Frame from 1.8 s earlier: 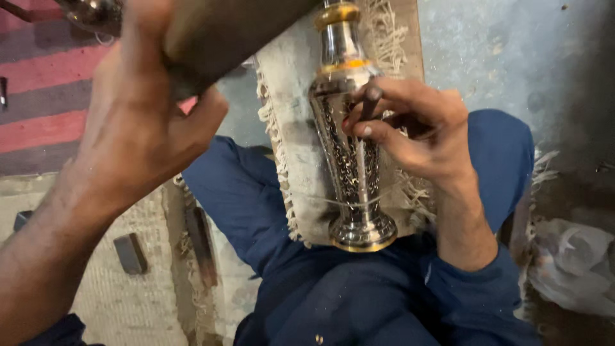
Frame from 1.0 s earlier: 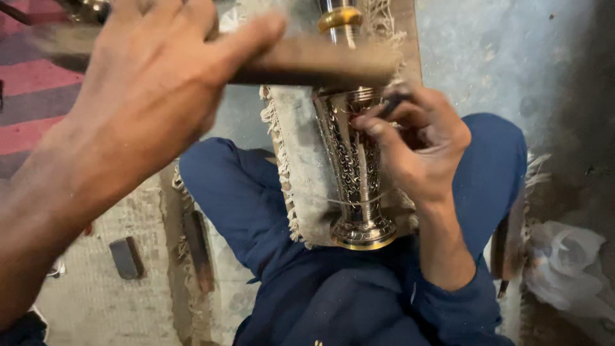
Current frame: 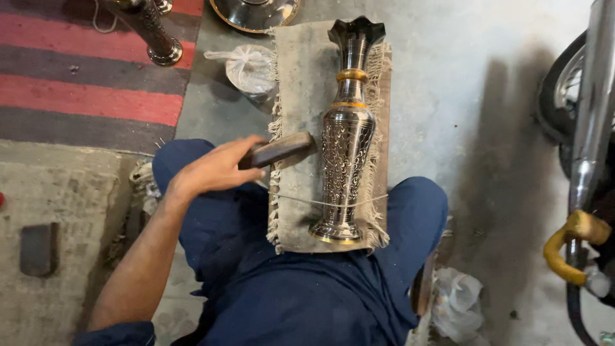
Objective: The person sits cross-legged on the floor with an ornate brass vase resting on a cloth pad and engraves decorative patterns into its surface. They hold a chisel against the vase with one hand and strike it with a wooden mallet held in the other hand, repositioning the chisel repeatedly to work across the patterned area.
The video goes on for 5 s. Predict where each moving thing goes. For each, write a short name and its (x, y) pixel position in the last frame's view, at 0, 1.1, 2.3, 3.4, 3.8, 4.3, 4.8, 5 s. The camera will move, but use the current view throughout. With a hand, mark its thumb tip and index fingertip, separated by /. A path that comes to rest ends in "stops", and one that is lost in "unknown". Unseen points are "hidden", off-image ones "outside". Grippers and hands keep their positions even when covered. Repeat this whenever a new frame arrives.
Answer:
flat wooden mallet: (264, 155) (256, 161) (256, 161) (279, 146) (281, 125) (288, 124) (279, 110) (274, 112)
dark metal chisel: hidden hidden (378, 105) (361, 116) stops
left hand: (261, 171)/(266, 140) (366, 246)/(373, 235) (370, 232)/(369, 227) (275, 187)/(266, 152) (274, 156)/(283, 111) (263, 138)/(285, 104) (264, 137)/(272, 93) (263, 141)/(267, 96)
right hand: (386, 285)/(386, 281) (410, 295)/(412, 287) (375, 120)/(374, 92) (358, 131)/(355, 106) (358, 132)/(357, 107) (358, 131)/(357, 101) stops

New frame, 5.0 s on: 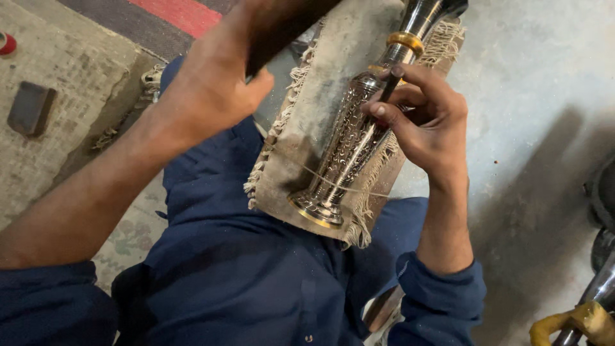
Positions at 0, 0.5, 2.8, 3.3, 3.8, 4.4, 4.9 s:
flat wooden mallet: (283, 27) (277, 31) (305, 38) (258, 63) (277, 72) (276, 59) (287, 55)
dark metal chisel: (388, 89) (387, 93) (398, 110) (374, 89) (371, 91) (368, 90) (372, 86)
left hand: (262, 65)/outside (268, 74)/(282, 15) (265, 38)/(314, 13) (270, 113)/(263, 68) (256, 111)/(252, 56) (249, 91)/(261, 42) (255, 90)/(268, 39)
right hand: (379, 105)/(394, 64) (377, 110)/(389, 71) (388, 120)/(412, 95) (373, 110)/(378, 76) (369, 108)/(375, 76) (362, 105)/(368, 73) (367, 105)/(373, 77)

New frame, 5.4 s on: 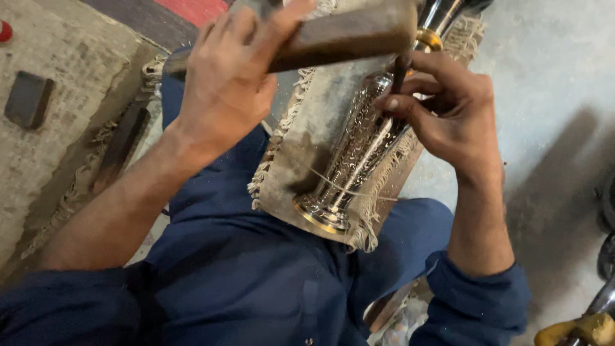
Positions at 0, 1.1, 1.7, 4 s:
flat wooden mallet: (307, 43) (277, 18) (283, 14) (452, 14)
dark metal chisel: (397, 81) (409, 80) (500, 93) (439, 98)
left hand: (272, 72)/(290, 12) (284, 73)/outside (266, 76)/(275, 6) outside
right hand: (392, 100)/(403, 61) (400, 102)/(414, 60) (479, 90)/(507, 74) (424, 92)/(464, 95)

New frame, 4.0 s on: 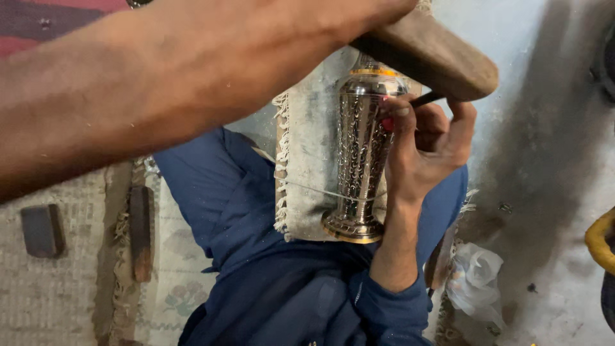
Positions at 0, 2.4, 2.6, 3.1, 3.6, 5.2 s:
flat wooden mallet: (408, 48) (312, 28) (260, 49) (298, 12) (355, 8) hidden
dark metal chisel: (421, 101) (453, 99) (413, 95) (410, 94) (410, 91) (406, 90)
left hand: (307, 22)/outside (295, 89)/(301, 9) (284, 118)/(270, 72) (233, 20)/outside (248, 4)/outside unknown
right hand: (405, 101)/(444, 89) (435, 101)/(476, 79) (394, 96)/(427, 83) (389, 94)/(425, 87) (388, 91)/(429, 83) (390, 93)/(425, 76)

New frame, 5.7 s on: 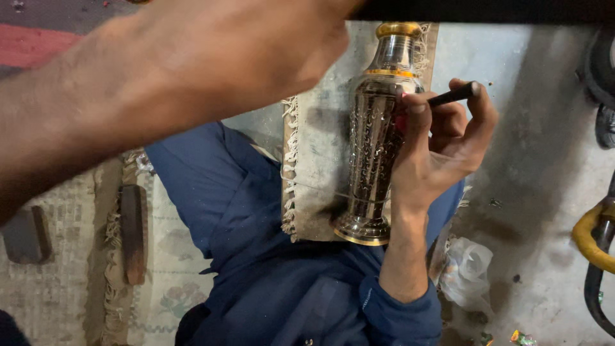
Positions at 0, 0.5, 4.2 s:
flat wooden mallet: (423, 10) (372, 29) (315, 46)
dark metal chisel: (443, 99) (464, 101) (452, 104)
left hand: (327, 20)/(353, 4) (267, 52)/(324, 4) (275, 77)/(300, 9)
right hand: (422, 99)/(459, 88) (449, 101)/(480, 84) (428, 105)/(461, 91)

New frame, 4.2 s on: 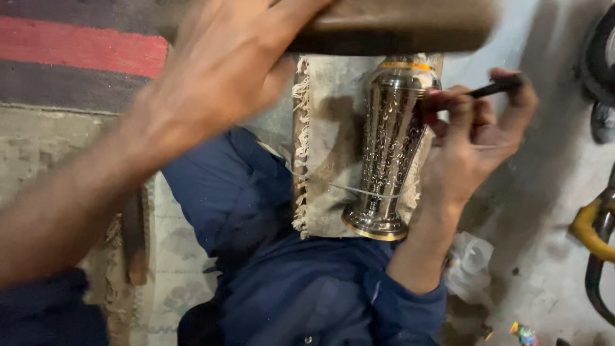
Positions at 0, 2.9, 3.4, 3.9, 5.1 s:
flat wooden mallet: (351, 27) (492, 39) (394, 17) (379, 39) (388, 59)
dark metal chisel: (478, 93) (462, 103) (459, 103) (476, 105) (437, 111)
left hand: (302, 62)/outside (382, 31)/(397, 11) (360, 46)/(352, 20) (360, 71)/(368, 18) (288, 56)/(329, 26)
right hand: (453, 94)/(486, 80) (445, 102)/(481, 88) (441, 107)/(474, 92) (456, 112)/(486, 91) (417, 111)/(458, 101)

